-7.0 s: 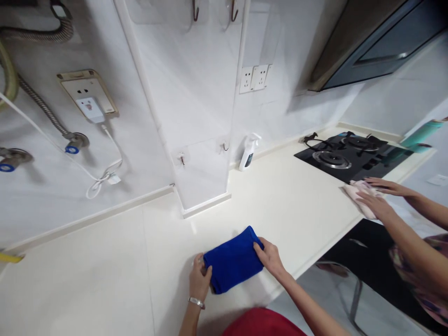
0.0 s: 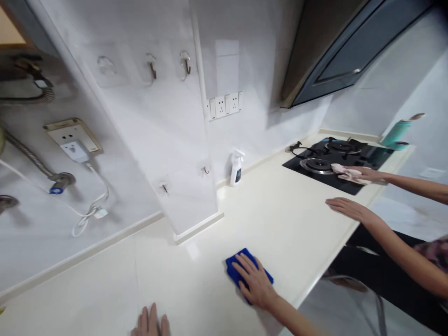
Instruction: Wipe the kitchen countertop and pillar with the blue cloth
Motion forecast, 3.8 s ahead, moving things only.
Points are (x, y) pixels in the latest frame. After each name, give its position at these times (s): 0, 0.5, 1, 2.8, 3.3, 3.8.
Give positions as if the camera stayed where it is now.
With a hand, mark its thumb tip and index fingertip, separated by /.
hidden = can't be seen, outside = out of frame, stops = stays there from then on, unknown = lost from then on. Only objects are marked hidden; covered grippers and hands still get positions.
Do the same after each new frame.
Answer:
blue cloth: (249, 274) (239, 228) (200, 252) (166, 255) (160, 230) (161, 237)
right hand: (244, 283)/(232, 264) (231, 227)/(230, 216) (187, 263)/(187, 243) unknown

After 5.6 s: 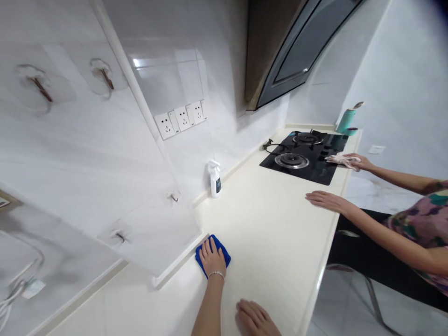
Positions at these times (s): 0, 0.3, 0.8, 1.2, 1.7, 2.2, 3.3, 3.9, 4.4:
blue cloth: (213, 257) (205, 268) (155, 331) outside outside outside outside outside outside
left hand: (217, 250)/(211, 239) (209, 264)/(204, 251) (159, 323)/(153, 306) outside outside outside outside outside outside
right hand: (253, 333)/(238, 315) outside/(239, 320) outside/(242, 324) outside/(242, 323) outside/(245, 326) outside/(247, 329) outside/(239, 323) outside/(242, 322) outside/(242, 325)

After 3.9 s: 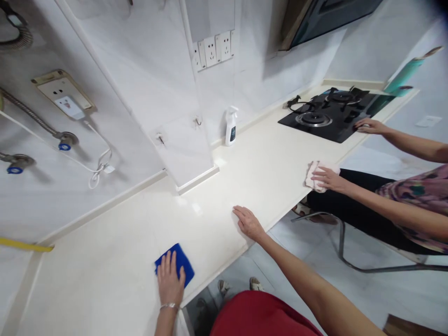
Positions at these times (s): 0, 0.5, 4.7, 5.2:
blue cloth: (174, 269) (158, 286) (60, 309) (129, 213)
left hand: (178, 268)/(173, 253) (172, 265)/(159, 257) (66, 285)/(52, 298) (133, 206)/(125, 204)

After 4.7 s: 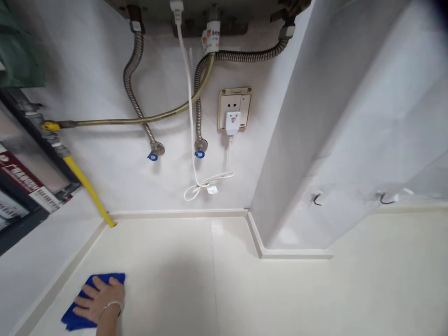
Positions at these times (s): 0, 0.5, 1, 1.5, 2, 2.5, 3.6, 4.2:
blue cloth: (93, 301) (191, 230) (253, 284) outside outside outside outside (298, 328)
left hand: (112, 277)/(95, 279) (200, 226)/(193, 217) (267, 292)/(264, 268) (263, 313)/(253, 288) (227, 303)/(215, 283) (263, 330)/(259, 306) outside (282, 315)/(267, 295)

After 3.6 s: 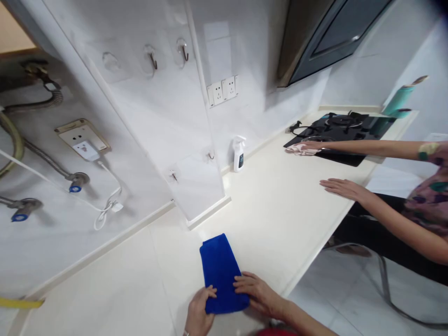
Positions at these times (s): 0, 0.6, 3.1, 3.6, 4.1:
blue cloth: (223, 275) (218, 263) (229, 185) (225, 181) (233, 188)
left hand: (208, 313)/(217, 299) (203, 265)/(197, 258) unknown
right hand: (245, 300)/(234, 293) (230, 250)/(228, 246) (223, 184)/(221, 181) (219, 185)/(215, 183) (228, 192)/(222, 189)

